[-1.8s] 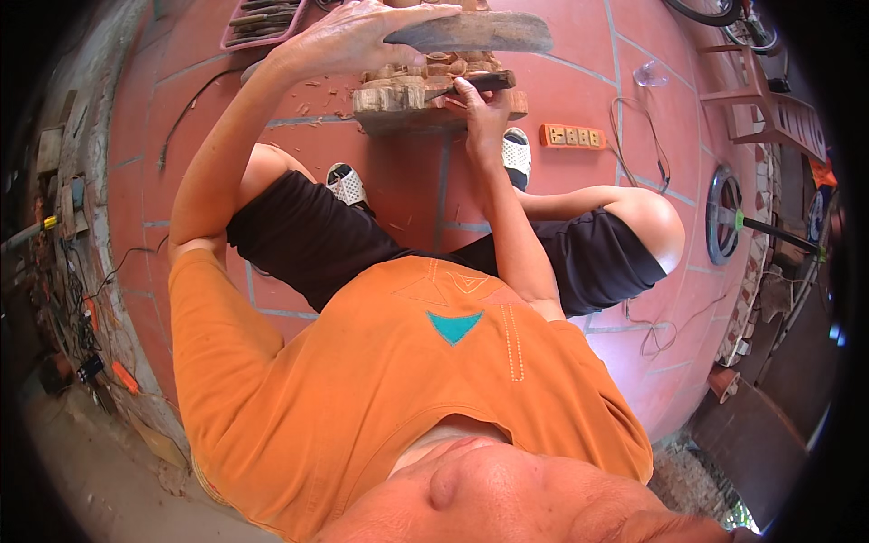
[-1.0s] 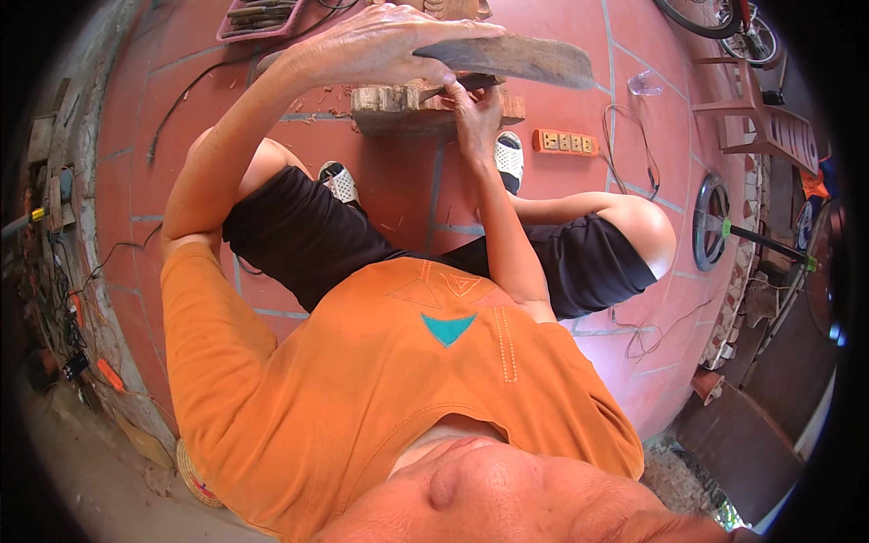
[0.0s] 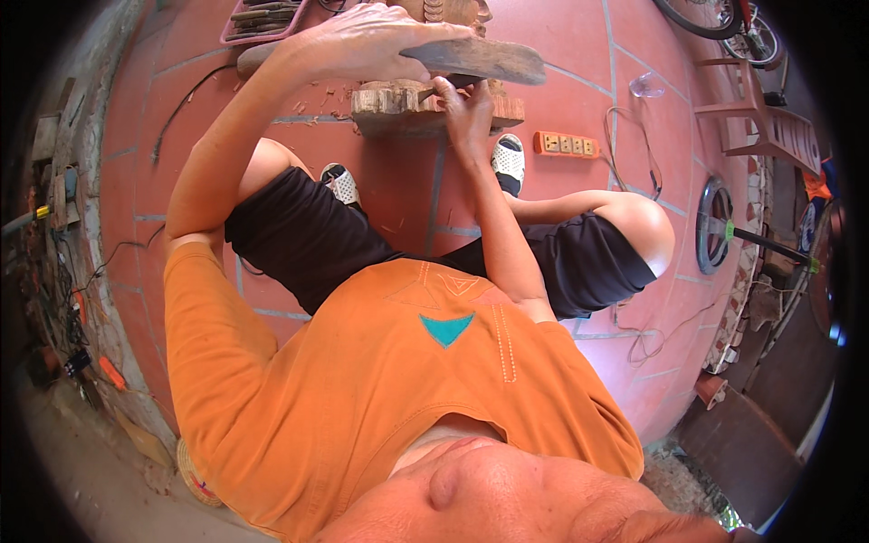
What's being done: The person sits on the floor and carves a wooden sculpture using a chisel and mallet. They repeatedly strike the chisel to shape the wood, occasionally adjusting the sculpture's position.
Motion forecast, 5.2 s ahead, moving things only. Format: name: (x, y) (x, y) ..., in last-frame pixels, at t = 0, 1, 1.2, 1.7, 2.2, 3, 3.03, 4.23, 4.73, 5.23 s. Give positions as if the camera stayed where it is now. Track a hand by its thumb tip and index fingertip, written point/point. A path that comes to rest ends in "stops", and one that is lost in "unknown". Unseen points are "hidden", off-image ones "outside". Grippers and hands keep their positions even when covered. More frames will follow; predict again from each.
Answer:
long wooden mallet: (434, 56) (462, 42) (470, 33) (470, 27) (443, 25) (299, 70) (298, 71) (307, 40) (320, 28) (315, 32)
dark-handled chisel: (459, 81) (456, 77) (455, 73) (450, 71) (459, 80) (396, 125) (394, 127) (397, 129) (396, 145) (394, 130)
left hand: (420, 71)/(470, 27) (437, 68)/(446, 23) (445, 64)/(473, 1) (444, 59)/outside (410, 50)/outside outside outside outside stops
right hand: (439, 80)/(451, 74) (442, 75)/(453, 72) (434, 74)/(449, 70) (431, 73)/(449, 70) (443, 78)/(451, 76) (410, 126)/(413, 109) (409, 128)/(412, 112) (406, 129)/(408, 96) (402, 140)/(407, 111) (406, 132)/(408, 103)

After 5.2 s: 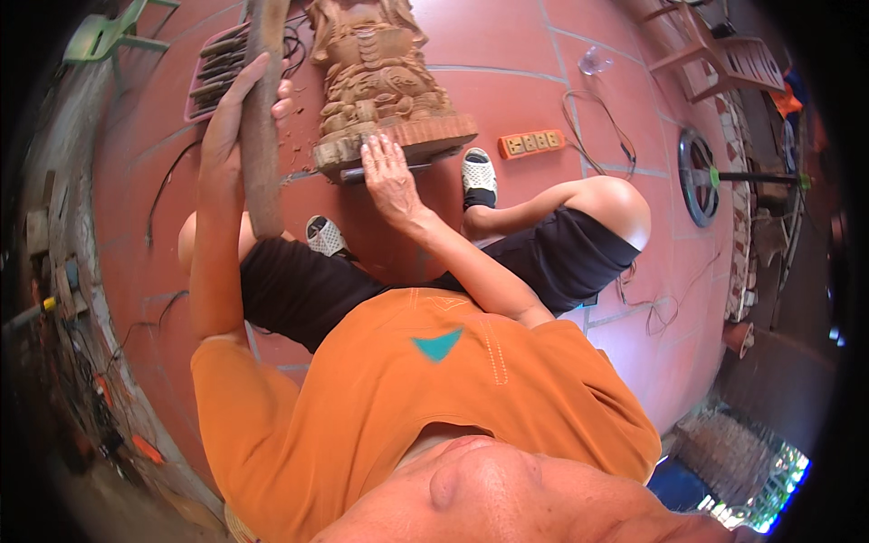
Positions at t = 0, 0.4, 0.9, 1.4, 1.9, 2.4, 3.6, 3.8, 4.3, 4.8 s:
long wooden mallet: (261, 106) (261, 124) (262, 129) (252, 140) (289, 131) (293, 169) (321, 186) stops
dark-handled chisel: (361, 172) (368, 169) (414, 68) (395, 59) (408, 96) (364, 91) (359, 104) (352, 107) stops
left hand: (263, 58)/(286, 63) (266, 59)/(291, 62) (263, 59)/(288, 62) (259, 80)/(275, 75) (316, 93)/(309, 87) (305, 165)/(307, 153) (334, 182)/(327, 180) (328, 180)/(322, 171) (332, 183)/(317, 162) (338, 186)/(326, 166)
right hand: (373, 172)/(367, 144) (376, 182)/(373, 160) (399, 73)/(399, 60) (380, 75)/(377, 48) (390, 104)/(397, 85) (358, 109)/(354, 83) (355, 119)/(346, 95) (353, 126)/(343, 102) (355, 129)/(341, 104) (356, 127)/(348, 101)

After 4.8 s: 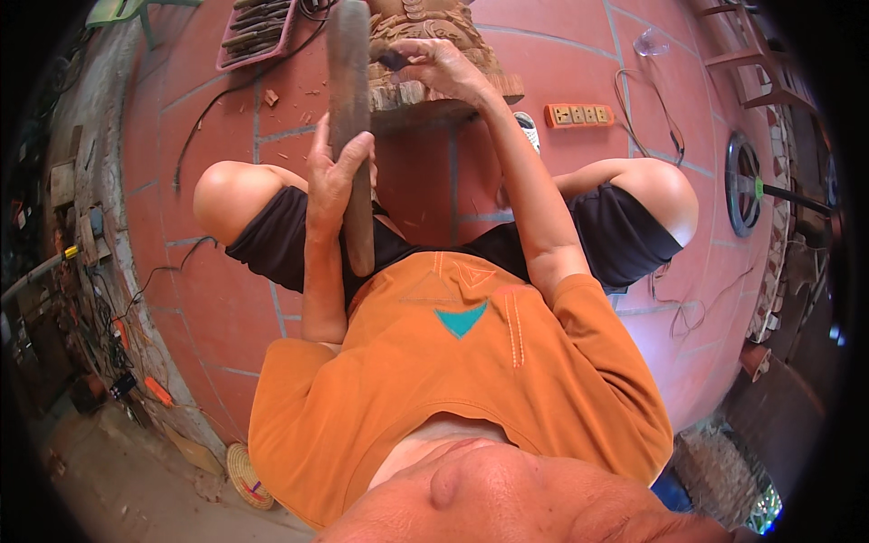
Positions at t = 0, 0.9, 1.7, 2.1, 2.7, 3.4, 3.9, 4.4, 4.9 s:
long wooden mallet: (352, 129) (334, 130) (366, 128) (351, 135) (342, 132) (356, 130) stops
dark-handled chisel: (394, 61) (405, 53) (398, 65) (436, 42) (409, 60) (396, 69) (426, 50) (413, 59) (405, 64)
left hand: (368, 135)/(358, 114) (346, 131)/(334, 111) (380, 132)/(357, 110) (376, 137)/(363, 125) (365, 139)/(350, 119) (380, 140)/(358, 115) (373, 135)/(362, 125) stops
right hand: (393, 78)/(386, 52) (398, 72)/(394, 44) (399, 81)/(390, 55) (423, 54)/(420, 29) (405, 75)/(398, 49) (399, 90)/(389, 57) (412, 69)/(406, 42) (410, 77)/(401, 52) (406, 80)/(397, 55)

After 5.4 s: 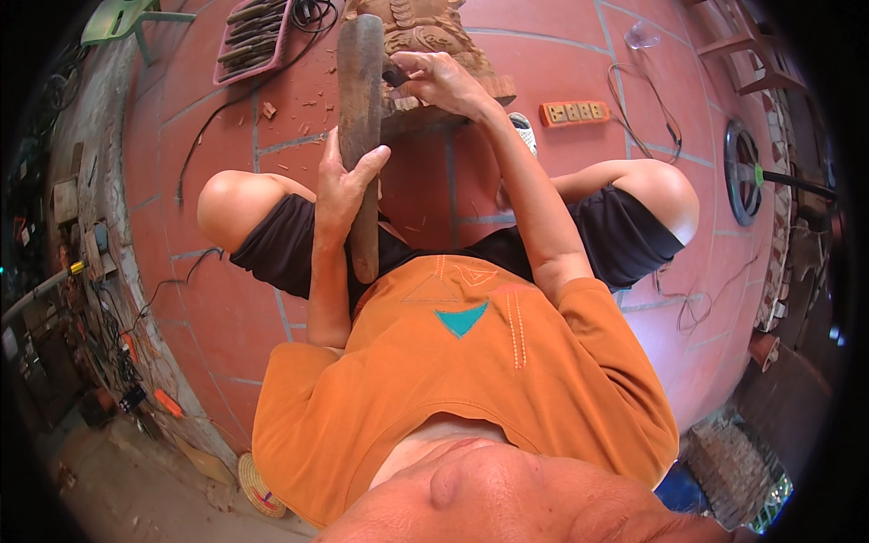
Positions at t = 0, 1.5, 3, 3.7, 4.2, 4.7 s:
long wooden mallet: (360, 143) (338, 137) (349, 142) (339, 139) (355, 137) (337, 134)
dark-handled chisel: (394, 75) (401, 76) (410, 60) (389, 73) stops
left hand: (383, 146)/(366, 126) (361, 145)/(345, 132) (372, 145)/(360, 137) (363, 142)/(349, 132) (377, 142)/(360, 128) (361, 137)/(344, 124)

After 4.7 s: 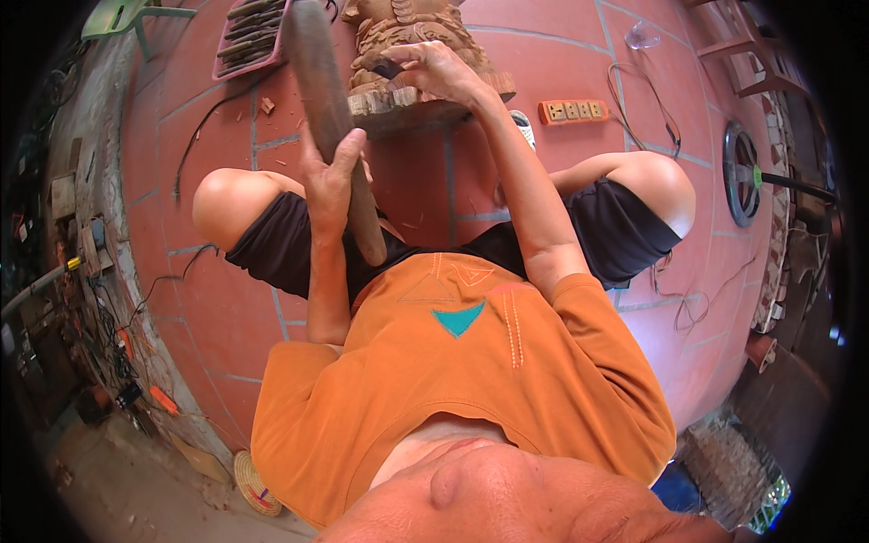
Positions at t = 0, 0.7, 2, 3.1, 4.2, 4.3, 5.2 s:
long wooden mallet: (335, 128) (344, 133) (346, 130) (349, 125) (361, 129) (360, 130) (343, 121)
dark-handled chisel: (387, 69) (411, 44) (418, 45) (394, 55) (393, 68) (392, 69) (401, 61)
left hand: (360, 131)/(343, 118) (364, 133)/(353, 130) (369, 131)/(358, 125) (371, 130)/(357, 121) (368, 126)/(354, 114) (377, 128)/(362, 114) (368, 128)/(355, 116)
right hand: (394, 86)/(382, 58) (404, 60)/(397, 33) (406, 61)/(402, 41) (392, 68)/(388, 43) (396, 85)/(385, 56) (397, 86)/(386, 57) (402, 75)/(395, 47)

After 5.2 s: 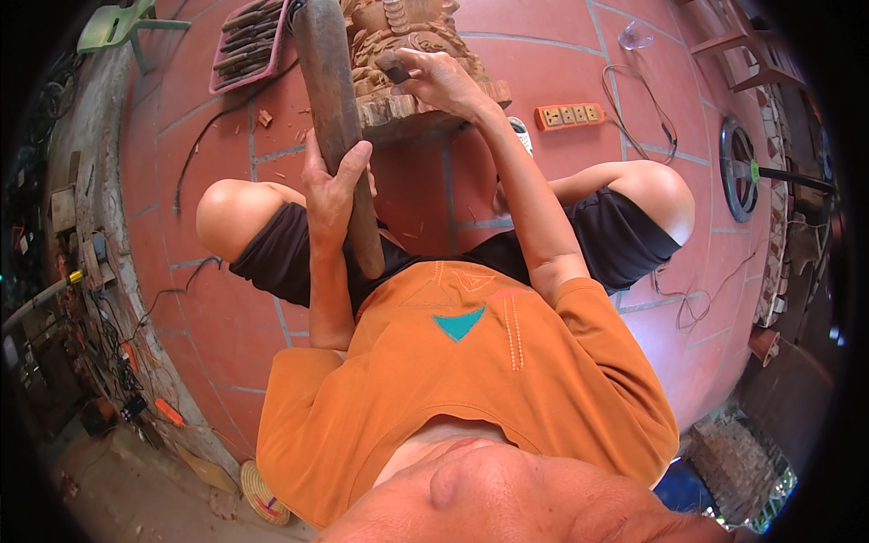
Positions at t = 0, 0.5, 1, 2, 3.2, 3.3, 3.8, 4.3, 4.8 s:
long wooden mallet: (341, 136) (351, 134) (349, 140) (328, 139) (353, 142) (362, 149) (362, 150) (352, 146) (361, 149)
dark-handled chisel: (396, 72) (393, 74) (417, 55) (385, 86) (393, 85) (397, 87) (396, 84) (408, 76) (396, 91)
left hand: (366, 142)/(353, 130) (376, 138)/(353, 124) (370, 143)/(357, 134) (356, 141)/(339, 126) (377, 148)/(357, 136) (387, 150)/(363, 126) (385, 151)/(368, 139) (374, 151)/(360, 141) (384, 153)/(363, 134)
right hand: (397, 86)/(390, 58) (393, 90)/(386, 63) (406, 69)/(402, 46) (392, 100)/(377, 71) (399, 99)/(387, 69) (398, 100)/(387, 72) (400, 101)/(388, 72) (408, 92)/(400, 68) (401, 104)/(380, 76)

